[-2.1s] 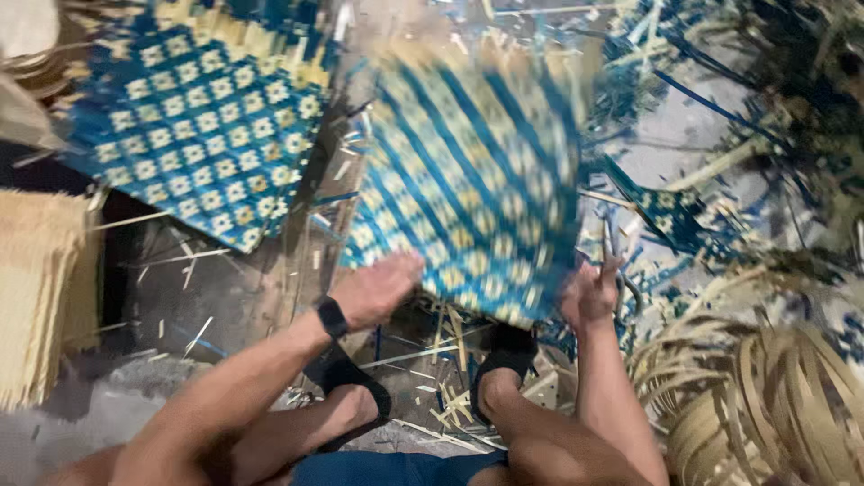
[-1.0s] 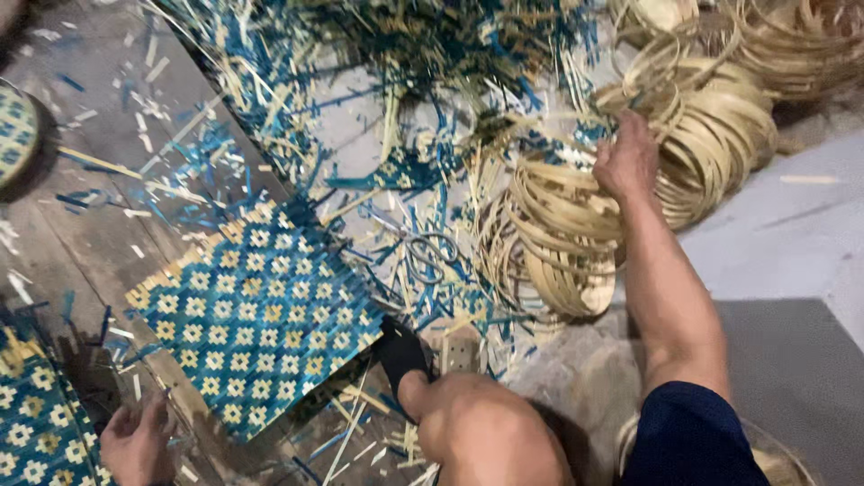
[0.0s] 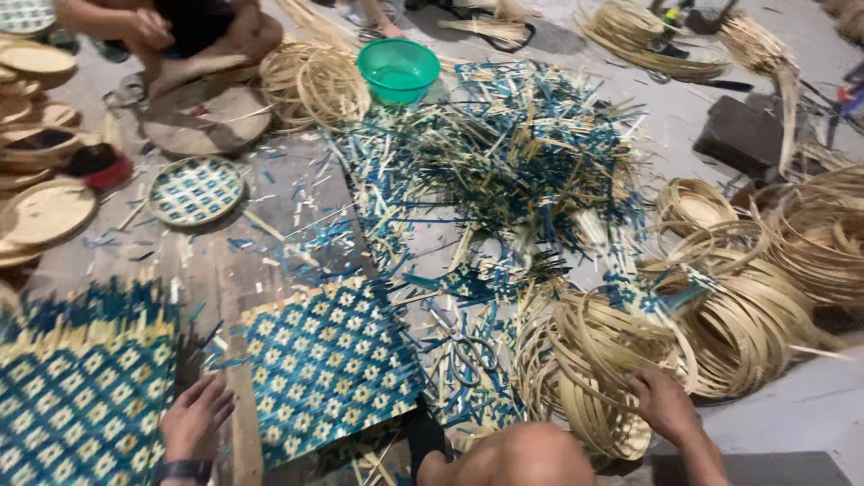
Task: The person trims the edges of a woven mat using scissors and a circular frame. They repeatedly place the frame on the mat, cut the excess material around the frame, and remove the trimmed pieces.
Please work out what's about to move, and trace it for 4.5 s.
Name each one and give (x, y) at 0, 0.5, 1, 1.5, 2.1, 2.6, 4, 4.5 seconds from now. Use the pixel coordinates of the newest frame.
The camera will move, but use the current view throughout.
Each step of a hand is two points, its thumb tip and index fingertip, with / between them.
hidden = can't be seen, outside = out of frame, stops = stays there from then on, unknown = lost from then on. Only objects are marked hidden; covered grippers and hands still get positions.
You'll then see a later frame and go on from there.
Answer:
thin bamboo hoop: hidden (703, 347) (377, 288) (353, 310) (324, 325) (309, 351) (307, 378) (317, 382)
ragged blue and cream woven offcut: (648, 290) (662, 294) (434, 323) hidden hidden hidden hidden hidden
left hand: (216, 381)/(216, 375) (211, 379)/(211, 371) (274, 312)/(308, 307) (252, 337)/(269, 353) (231, 335)/(246, 354) (223, 370)/(238, 362) (217, 414)/(232, 408) (249, 406)/(247, 394)
right hand: (635, 381)/(635, 375) (687, 317)/(691, 304) (457, 230)/(452, 247) (419, 250)/(408, 270) (394, 280)/(390, 301) (378, 293)/(361, 312) (462, 244)/(457, 246) (373, 359)/(374, 347)

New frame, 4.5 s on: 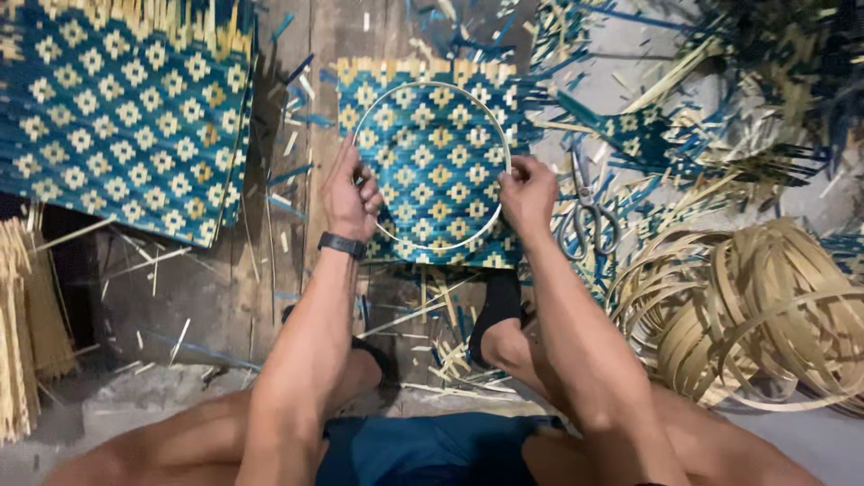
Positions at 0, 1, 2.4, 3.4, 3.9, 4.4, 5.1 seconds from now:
blue and cream woven mat: (432, 165) (432, 165) (449, 190) (439, 172) (441, 206) (458, 194) (464, 195)
thin bamboo hoop: (431, 166) (434, 188) (455, 207) (439, 184) (439, 206) (446, 197) (446, 199)
left hand: (351, 155)/(351, 138) (366, 186)/(360, 174) (438, 123)/(435, 119) (438, 109)/(427, 117) (441, 124)/(433, 127) (442, 123)/(431, 125) (434, 124)/(421, 129)
right hand: (503, 173)/(511, 158) (498, 168)/(506, 164) (434, 264)/(422, 212) (459, 113)/(463, 118) (489, 141)/(490, 157) (501, 144)/(492, 167) (502, 143)/(520, 143)

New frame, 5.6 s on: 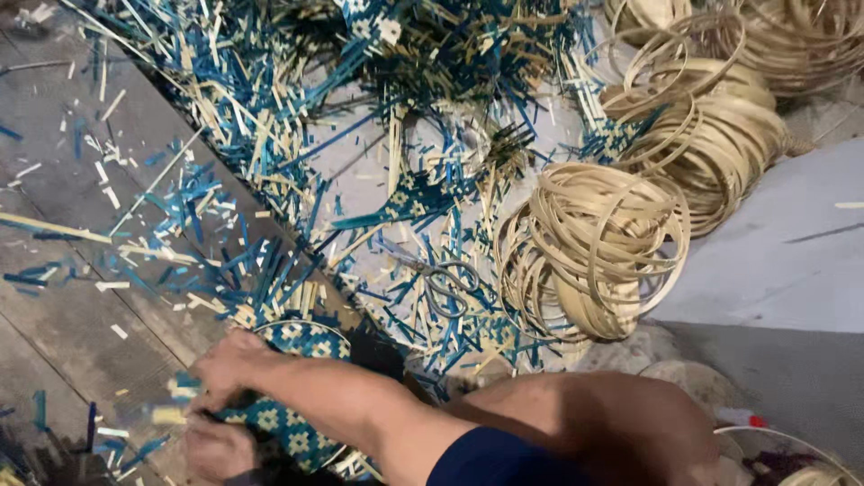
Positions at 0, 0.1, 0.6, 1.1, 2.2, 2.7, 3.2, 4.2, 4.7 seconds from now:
blue and cream woven mat: (290, 398) (286, 396) (265, 392) (261, 388) (297, 409) (302, 411) (306, 406) (318, 413) (317, 411)
thin bamboo hoop: (288, 394) (286, 392) (265, 393) (261, 388) (290, 403) (297, 406) (301, 401) (320, 410) (319, 408)
large metal scissors: (439, 277) (439, 277) (439, 277) (439, 277) (409, 368) (388, 336) (377, 324) (348, 336) (357, 335)
round wooden mold with two handles: hidden hidden hidden hidden (287, 400) (294, 402) (298, 398) (318, 408) (318, 406)
left hand: (201, 414)/(211, 417) (193, 410)/(208, 412) (179, 387)/(196, 400) (271, 439)/(234, 434) (331, 379)/(247, 423) (344, 389)/(252, 412) (347, 406)/(261, 401) (348, 435)/(285, 384) (353, 435)/(285, 383)
right hand: (198, 415)/(211, 384) (193, 410)/(210, 383) (250, 344)/(253, 320) (463, 262)/(470, 258) (407, 375)/(422, 362) (394, 347)/(414, 327) (388, 324)/(394, 305) (370, 342)/(377, 302) (392, 335)/(394, 314)

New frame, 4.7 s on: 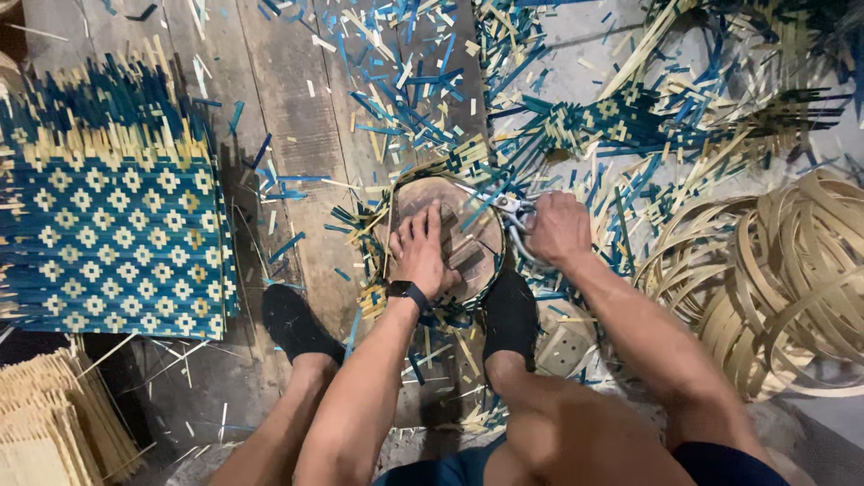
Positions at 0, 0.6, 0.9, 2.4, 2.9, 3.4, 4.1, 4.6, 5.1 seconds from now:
blue and cream woven mat: (443, 243) (431, 252) (424, 250) (423, 246) (425, 243) (418, 247) (417, 248) (416, 257) (419, 259)
thin bamboo hoop: (445, 242) (434, 250) (425, 250) (423, 246) (425, 244) (418, 247) (417, 248) (416, 257) (419, 259)
large metal scissors: (505, 207) (502, 199) (502, 189) (509, 211) (503, 201) (491, 203) (469, 192) (486, 198) (499, 193)
round wooden mold with two handles: (445, 239) (434, 250) (425, 249) (423, 246) (425, 244) (418, 247) (417, 248) (416, 257) (419, 259)
left hand: (455, 282)/(434, 202) (426, 282)/(445, 218) (437, 264)/(431, 210) (455, 256)/(387, 221) (446, 271)/(396, 211) (447, 270)/(399, 210) (454, 267)/(425, 217) (443, 281)/(448, 243) (450, 287)/(454, 263)
right hand: (533, 227)/(548, 211) (514, 204)/(533, 170) (524, 198)/(541, 177) (511, 195)/(520, 183) (509, 195)/(514, 165) (515, 226)/(528, 186) (504, 206)/(512, 173) (515, 209)/(523, 191) (522, 202)/(534, 196)

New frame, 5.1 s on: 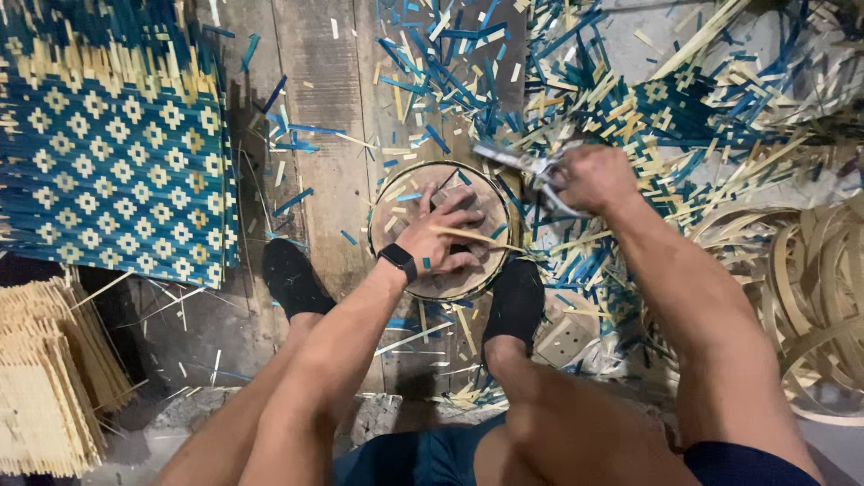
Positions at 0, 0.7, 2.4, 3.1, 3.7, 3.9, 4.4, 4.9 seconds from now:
blue and cream woven mat: (444, 229) (447, 223) (443, 214) (446, 212) (447, 199) (437, 201) (404, 208) (389, 126)
thin bamboo hoop: (444, 229) (447, 223) (442, 213) (446, 211) (447, 196) (436, 200) (408, 207) (389, 126)
large metal scissors: (537, 169) (615, 219) (654, 164) stops
round wooden mold with two handles: (444, 229) (446, 223) (443, 212) (447, 210) (449, 195) (440, 198) (427, 209) (602, 200)
left hand: (473, 262)/(481, 238) (470, 243)/(479, 224) (375, 196)/(371, 199) (401, 257)/(402, 263) (423, 259)/(423, 264) (412, 268)/(408, 265) (365, 248)/(365, 227) (334, 184)/(350, 196)
right hand: (560, 181)/(573, 177) (598, 235)/(624, 235) (719, 160)/(723, 157) (507, 237)/(515, 236) (500, 228)/(518, 222) (459, 241)/(492, 176) (420, 236)/(447, 194) (666, 215)/(606, 162)

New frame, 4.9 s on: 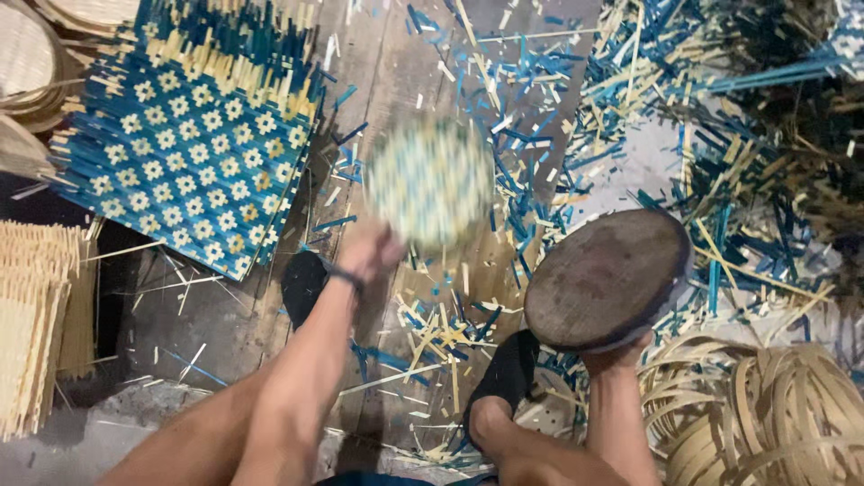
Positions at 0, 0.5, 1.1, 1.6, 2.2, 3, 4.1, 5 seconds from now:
blue and cream woven mat: (429, 182) hidden hidden hidden hidden hidden outside outside
thin bamboo hoop: (429, 182) hidden hidden hidden hidden hidden outside outside
round wooden mold with two handles: (607, 279) (481, 242) (460, 237) (460, 237) hidden hidden hidden hidden
blue and cream woven mat: (196, 142) (196, 142) (187, 141) (182, 109) (462, 226) (493, 225) stops
thin bamboo hoop: hidden hidden hidden hidden hidden outside (567, 369) (498, 266)
left hand: (367, 217)/(377, 231) (420, 234)/(421, 236) (276, 212)/(244, 193) (258, 181)/(252, 170) (390, 233)/(375, 225) (364, 199)/(344, 180) (504, 243)/(528, 279) (402, 174)/(415, 200)
right hand: (662, 298)/(617, 250) (548, 271)/(515, 261) (514, 295)/(504, 296) (543, 283)/(527, 282) (517, 262)/(520, 255) (837, 467)/outside (587, 285)/(612, 268) (651, 220)/(603, 220)

